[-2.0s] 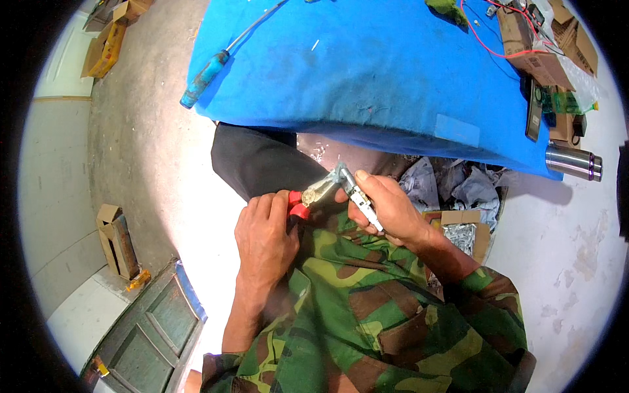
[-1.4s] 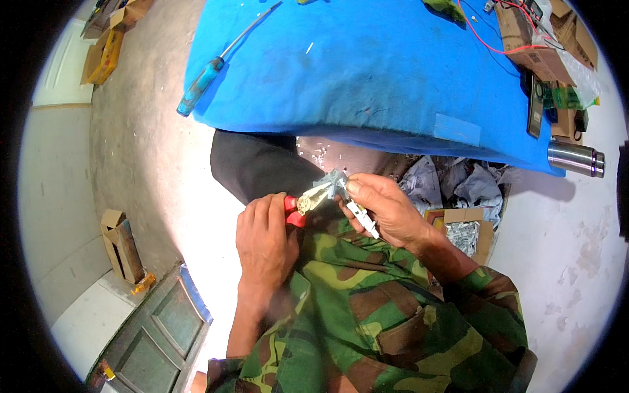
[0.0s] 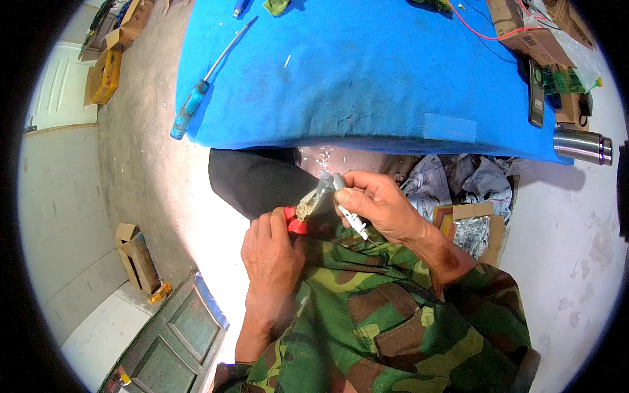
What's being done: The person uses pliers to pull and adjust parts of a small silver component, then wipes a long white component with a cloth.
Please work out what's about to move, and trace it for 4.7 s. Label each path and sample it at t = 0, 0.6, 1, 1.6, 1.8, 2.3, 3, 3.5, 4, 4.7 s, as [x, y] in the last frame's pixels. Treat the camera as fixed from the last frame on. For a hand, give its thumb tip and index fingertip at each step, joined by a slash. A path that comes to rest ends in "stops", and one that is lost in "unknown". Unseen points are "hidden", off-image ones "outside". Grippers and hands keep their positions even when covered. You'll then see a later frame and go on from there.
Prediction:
red-handled pliers: [298, 216] [304, 219] [308, 225] [304, 219] [301, 213] [305, 221] [301, 225] [303, 226] [303, 230] [305, 213]
silver and white component: [347, 204] [345, 200] [343, 189] [344, 196] [346, 205] [346, 195] [357, 192] [347, 199] [386, 188] [436, 271]
small gray metal bracket: [326, 183] [325, 181] [319, 189] [319, 183] [326, 179] [322, 185] [315, 186] [317, 186] [359, 176] hidden
left hand: [292, 234]/[283, 210] [297, 237]/[290, 216] [303, 241]/[298, 223] [292, 241]/[287, 214] [284, 230]/[281, 208] [298, 241]/[296, 222] [306, 242]/[300, 229] [310, 240]/[308, 223] [309, 249]/[309, 220] [317, 229]/[318, 216]
right hand: [337, 194]/[329, 197] [337, 201]/[335, 190] [342, 205]/[347, 188] [337, 198]/[341, 192] [339, 191]/[336, 193] [343, 202]/[344, 187] [360, 178]/[340, 175] [343, 196]/[329, 180] [372, 174]/[362, 171] [439, 259]/[436, 261]

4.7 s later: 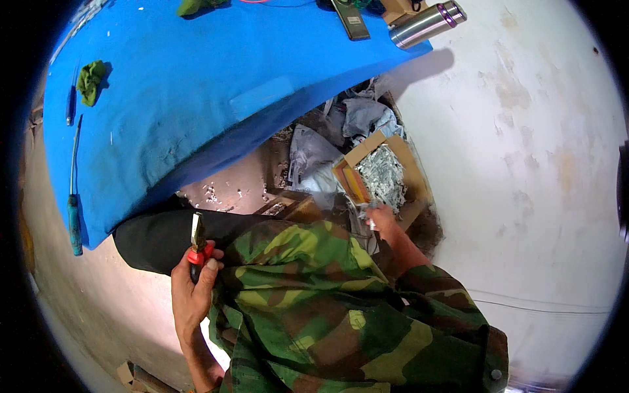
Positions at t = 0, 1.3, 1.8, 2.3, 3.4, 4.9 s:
red-handled pliers: [198, 252] [196, 246] [122, 200] [100, 151] [90, 103] [90, 103]
silver and white component: [371, 220] [261, 155] [189, 119] [150, 87] [126, 108] [124, 110]
left hand: [213, 259]/[212, 246] [214, 254]/[211, 251] [146, 212]/[128, 204] [116, 164]/[98, 164] [110, 120]/[113, 128] [119, 127]/[107, 112]
right hand: [365, 210]/[365, 212] [263, 138]/[237, 144] [190, 118]/[171, 117] [147, 82]/[137, 90] [129, 111]/[118, 117] [124, 107]/[119, 119]

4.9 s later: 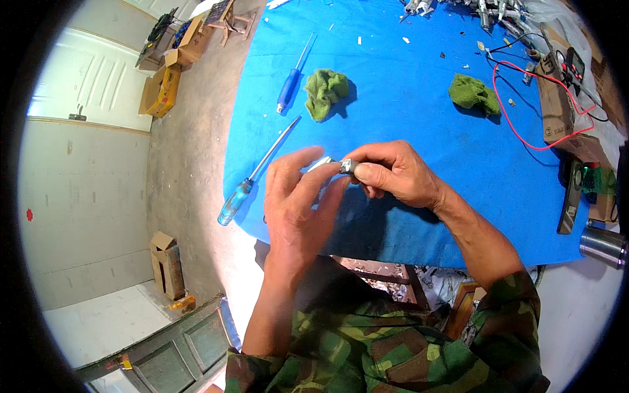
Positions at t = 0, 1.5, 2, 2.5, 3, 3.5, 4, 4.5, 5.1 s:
silver and white component: [352, 169] [348, 174] [348, 175] [350, 175] [350, 173] [350, 176] [354, 179] [354, 181] [361, 182]
left hand: [338, 183]/[334, 166] [329, 176]/[333, 169] [329, 176]/[333, 171] [325, 172]/[324, 170] [321, 174]/[323, 165] [325, 180]/[330, 168] [325, 183]/[333, 176] [325, 184]/[328, 176] [303, 215]/[303, 213]
right hand: [355, 171]/[341, 170] [348, 180]/[341, 177] [349, 182]/[343, 179] [347, 185]/[340, 175] [348, 184]/[338, 171] [348, 185]/[339, 173] [350, 189]/[340, 176] [350, 192]/[340, 177] [355, 201]/[344, 179]

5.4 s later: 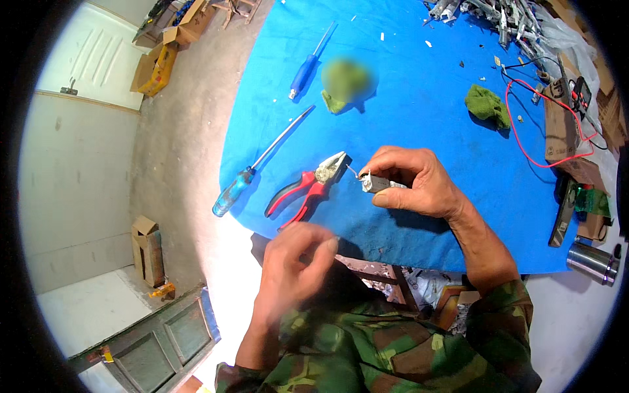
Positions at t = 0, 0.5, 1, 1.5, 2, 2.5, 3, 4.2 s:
silver and white component: [380, 184] [379, 194] [372, 200] [368, 203] [366, 203] [366, 204] [364, 204] [375, 192]
left hand: [332, 244]/[328, 242] [349, 255]/[349, 246] [349, 212]/[346, 201] [344, 204]/[339, 204] [338, 207]/[333, 208] [339, 208]/[335, 210] [335, 202]/[332, 206] [352, 268]/[358, 256]
right hand: [375, 204]/[363, 178] [372, 212]/[360, 188] [366, 214]/[354, 195] [363, 214]/[354, 195] [362, 214]/[354, 195] [363, 215]/[352, 194] [362, 212]/[351, 192] [365, 208]/[358, 188]

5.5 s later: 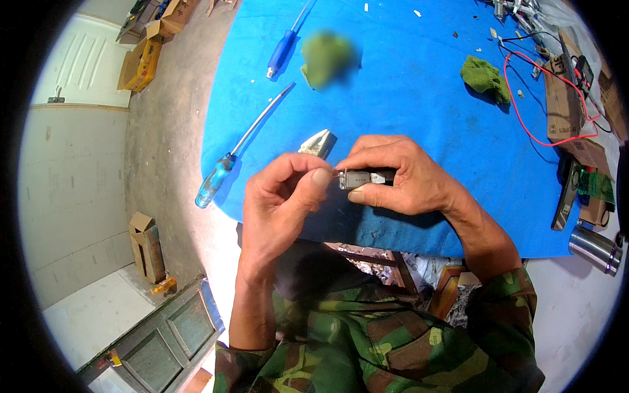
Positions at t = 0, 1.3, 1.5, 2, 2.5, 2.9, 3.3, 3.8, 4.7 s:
silver and white component: [363, 179] [360, 171] [361, 170] [360, 172] [360, 174] [360, 175] [361, 179] [364, 172] [359, 229]
left hand: [325, 173]/[325, 168] [328, 179]/[334, 176] [322, 176]/[330, 175] [324, 177]/[329, 178] [328, 176]/[330, 177] [331, 176]/[332, 180] [334, 180]/[331, 188] [338, 174]/[338, 184] [346, 267]/[323, 242]

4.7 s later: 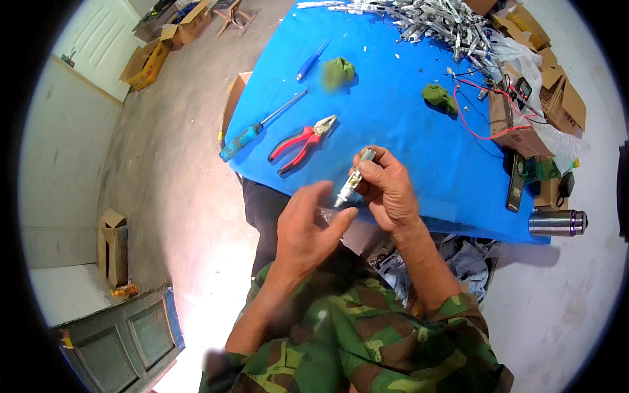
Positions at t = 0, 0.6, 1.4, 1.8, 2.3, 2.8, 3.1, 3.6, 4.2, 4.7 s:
silver and white component: [356, 177] [299, 225] [274, 250] [266, 254] [268, 245] [270, 239] [269, 238] [269, 237] [274, 225] [275, 242]
small white plastic end piece: hidden hidden hidden hidden hidden hidden hidden hidden [220, 248] [251, 250]
left hand: [345, 209]/[328, 187] [270, 243]/[266, 233] [263, 261]/[258, 249] [260, 264]/[253, 258] [265, 255]/[252, 261] [267, 248]/[255, 257] [266, 245]/[258, 257] [265, 245]/[263, 252] [221, 251]/[236, 255] [257, 249]/[257, 245]
right hand: [365, 161]/[363, 151] [306, 224]/[305, 209] [284, 257]/[274, 242] [274, 260]/[276, 252] [273, 253]/[275, 243] [274, 247]/[278, 237] [274, 244]/[272, 231] [273, 244]/[275, 234] [271, 234]/[270, 220] [277, 244]/[271, 233]

